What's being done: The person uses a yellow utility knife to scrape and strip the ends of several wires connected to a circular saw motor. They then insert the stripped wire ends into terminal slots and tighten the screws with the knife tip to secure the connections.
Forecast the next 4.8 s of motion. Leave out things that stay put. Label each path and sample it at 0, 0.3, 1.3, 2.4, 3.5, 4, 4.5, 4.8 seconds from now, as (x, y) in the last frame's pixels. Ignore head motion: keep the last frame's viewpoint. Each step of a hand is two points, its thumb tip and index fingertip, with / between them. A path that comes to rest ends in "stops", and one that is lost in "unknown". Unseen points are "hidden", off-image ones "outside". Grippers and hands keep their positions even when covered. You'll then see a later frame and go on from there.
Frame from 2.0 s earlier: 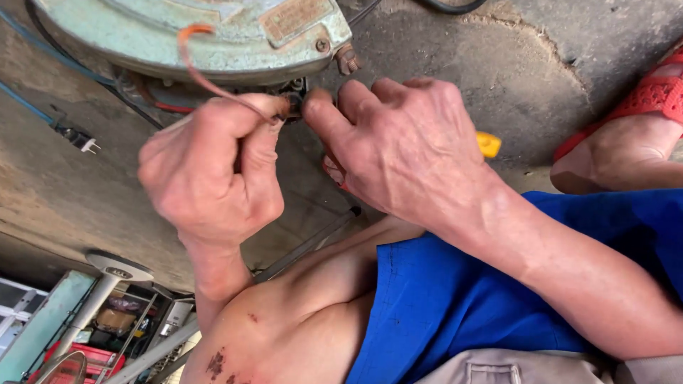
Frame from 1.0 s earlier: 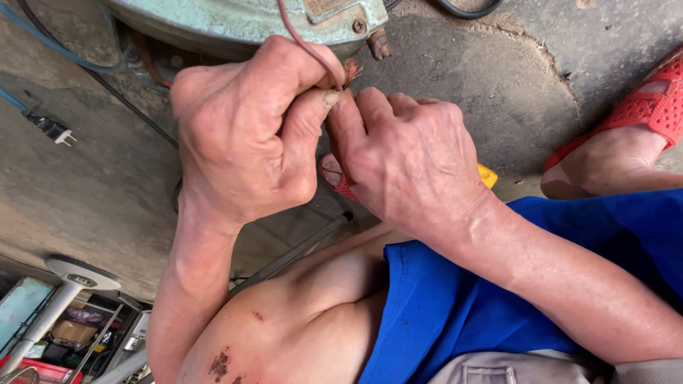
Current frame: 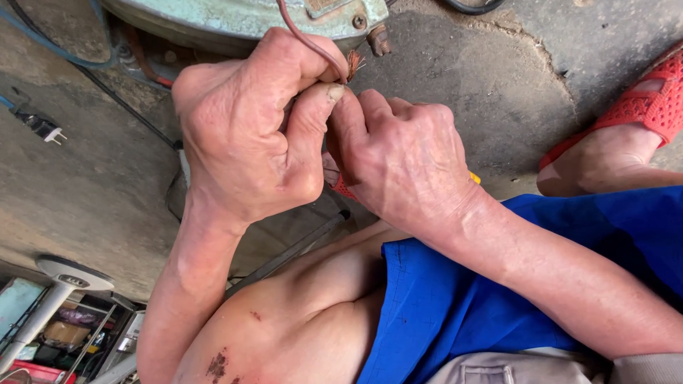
yellow utility knife: (474, 178) (490, 187) (352, 95) (394, 223) (392, 213) (388, 222) (323, 115) (327, 115)
green circular saw: (245, 17) (245, 17) (245, 17) (270, 47) (286, 55) (296, 46) (295, 36) (302, 38)
black power cord with brown and blue wire ends: (344, 79) (328, 77) (371, 79) (333, 75) (326, 83) (325, 87) (320, 81) (323, 78)
left hand: (317, 74)/(336, 77) (318, 79)/(314, 78) (303, 73)/(311, 74) (321, 108)/(312, 98) (308, 118)/(300, 100) (307, 122)/(290, 104) (304, 119)/(294, 110) (306, 116)/(295, 107)
right hand: (346, 142)/(358, 122) (329, 147)/(366, 127) (369, 116)/(391, 119) (340, 110)/(364, 153) (323, 109)/(341, 146) (330, 118)/(355, 161) (345, 137)/(340, 109) (354, 141)/(342, 109)

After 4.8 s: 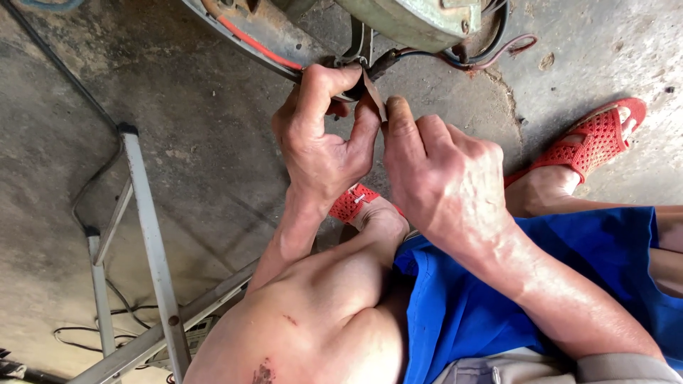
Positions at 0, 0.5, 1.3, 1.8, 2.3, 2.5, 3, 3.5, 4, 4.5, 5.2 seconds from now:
yellow utility knife: (377, 100) (367, 73) (375, 79) (411, 119) (420, 80) (420, 79) (456, 98) (447, 139) (478, 135) (458, 137) (456, 128)
green circular saw: (368, 16) (376, 19) outside outside outside stops
black power cord with brown and blue wire ends: (386, 60) (387, 54) (389, 55) (389, 64) (401, 56) (386, 67) (391, 63) (410, 64) (417, 80) (418, 78) (396, 75)
left hand: (361, 95)/(359, 81) (356, 100)/(361, 86) (367, 91)/(361, 79) (363, 119)/(365, 79) (399, 80)/(401, 93) (389, 109)/(381, 105) (413, 130)/(426, 129) (387, 90)/(389, 54) (387, 89)/(389, 59) (425, 70)/(406, 60) (387, 48)/(373, 71)
right hand: (398, 131)/(397, 96) (385, 113)/(397, 115) (391, 108)/(396, 91) (418, 131)/(421, 118) (424, 71)/(425, 49) (421, 67)/(425, 57) (417, 82)/(440, 96) (452, 66)/(437, 80) (487, 72)/(467, 77) (432, 84)/(419, 82) (427, 76)/(414, 88)

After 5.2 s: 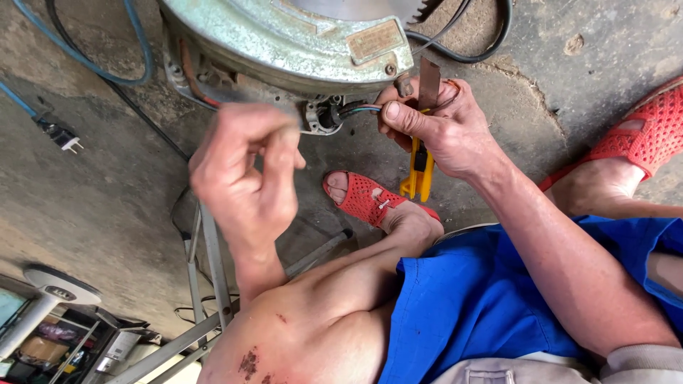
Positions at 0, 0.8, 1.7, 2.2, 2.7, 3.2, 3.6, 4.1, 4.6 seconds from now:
yellow utility knife: (422, 149) (411, 163) (383, 152) (368, 155) (353, 158) (427, 110) (429, 113) (431, 110) (428, 106)
green circular saw: (293, 41) (321, 46) (314, 61) (317, 61) (307, 58) (304, 54) (299, 49) (297, 49) (303, 26)
black power cord with brown and blue wire ends: (363, 108) (362, 126) (267, 130) (264, 132) (240, 141) (276, 133) (291, 131) (289, 127) (286, 130)
left hand: (280, 129)/(295, 133) (327, 126)/(319, 101) (293, 97)/(311, 99) (290, 99)/(303, 125) (278, 115)/(270, 161) (223, 138)/(218, 133) (282, 169)/(271, 136) (240, 108)/(235, 106) (174, 98)/(169, 91)
right hand: (383, 109)/(381, 117) (375, 115)/(367, 98) (340, 121)/(331, 101) (329, 143)/(326, 100) (321, 144)/(308, 109) (323, 140)/(310, 109) (324, 143)/(311, 110) (323, 144)/(310, 110) (326, 157)/(315, 113)

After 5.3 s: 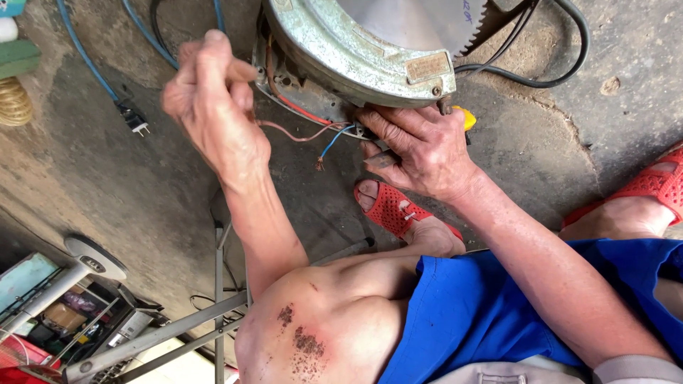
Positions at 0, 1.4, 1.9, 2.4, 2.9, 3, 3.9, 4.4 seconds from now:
yellow utility knife: (464, 119) (395, 151) (395, 149) (407, 126) (412, 127) (414, 127) (423, 156) (427, 161)
green circular saw: (363, 45) (355, 64) (352, 69) (351, 70) (351, 68) (350, 68) (352, 68) (356, 68)
black power cord with brown and blue wire ends: (333, 129) (347, 128) (348, 131) (353, 127) (355, 129) (354, 129) (357, 105) (334, 120)
left hand: (216, 39)/(251, 74) (323, 124)/(320, 117) (316, 117)/(316, 110) (357, 149)/(344, 115) (361, 131)/(362, 117) (362, 129)/(364, 119) (346, 104)/(339, 105) (359, 107)/(365, 104)
right hand: (367, 142)/(360, 114) (367, 145)/(363, 114) (366, 145)/(361, 114) (368, 143)/(378, 111) (373, 140)/(371, 111) (373, 140)/(370, 110) (380, 111)/(408, 148) (367, 110)/(385, 112)

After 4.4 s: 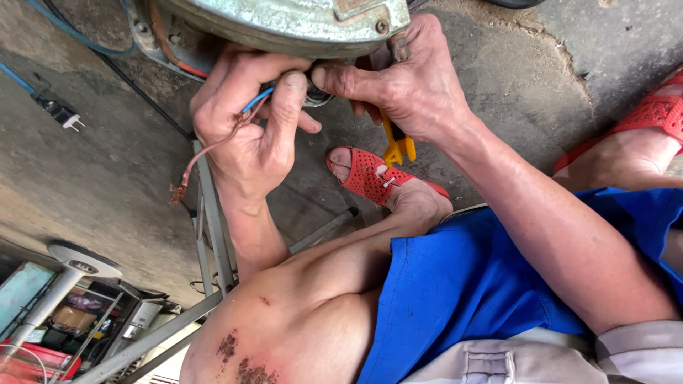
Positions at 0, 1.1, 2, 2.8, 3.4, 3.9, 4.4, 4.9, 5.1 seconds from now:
yellow utility knife: (395, 130) (385, 131) (368, 135) (385, 123) (387, 134) (443, 155) (443, 151) (498, 205) (474, 147)
green circular saw: (277, 19) (286, 24) (296, 28) (285, 22) (283, 24) (277, 8) outside outside outside
black power cord with brown and blue wire ends: (265, 96) (256, 86) (271, 82) (271, 80) (259, 90) (443, 10) stops
left hand: (292, 75)/(304, 68) (250, 88)/(267, 73) (309, 104)/(303, 77) (308, 117)/(308, 102) (313, 106)/(316, 113) (272, 116)/(222, 96) (407, 81)/(356, 90) (411, 108)/outside (412, 105)/outside
right hand: (312, 75)/(336, 73) (322, 85)/(327, 81) (329, 67)/(328, 74) (346, 64)/(367, 76) (314, 79)/(341, 83) (383, 98)/(423, 112) (438, 158)/(457, 152) (438, 171)/(454, 191) (461, 164)/(470, 173)

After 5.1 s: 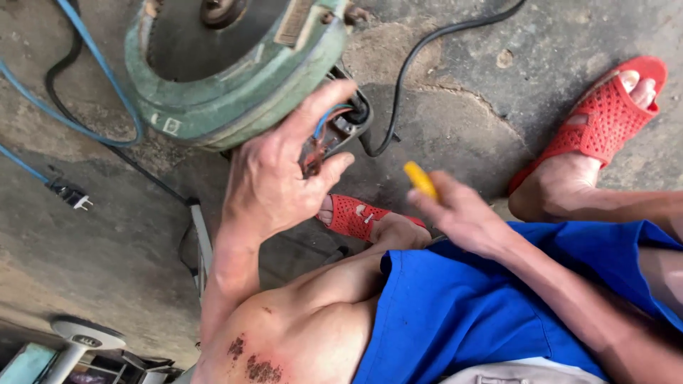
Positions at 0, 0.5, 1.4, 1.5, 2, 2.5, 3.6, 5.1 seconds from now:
yellow utility knife: (420, 180) (459, 207) (361, 176) (358, 177) (348, 158) (353, 158) (342, 175) (397, 107)
green circular saw: (235, 59) (229, 30) (230, 7) (233, 6) (210, 9) stops
black power cord with brown and blue wire ends: (331, 114) (311, 142) (321, 136) (322, 141) (302, 160) (298, 162) (308, 167) (304, 162)
left hand: (342, 164)/(349, 86) (337, 142)/(337, 113) (347, 135)/(336, 123) (343, 135)/(341, 117) (322, 123)/(328, 133) (327, 136)/(335, 122) (310, 135)/(333, 132) (307, 137)/(329, 125)
right hand: (412, 196)/(422, 202) (458, 249)/(471, 189) (368, 220)/(369, 158) (363, 219)/(366, 158) (350, 205)/(358, 145) (355, 200)/(362, 144) (343, 216)/(356, 155) (412, 139)/(411, 106)

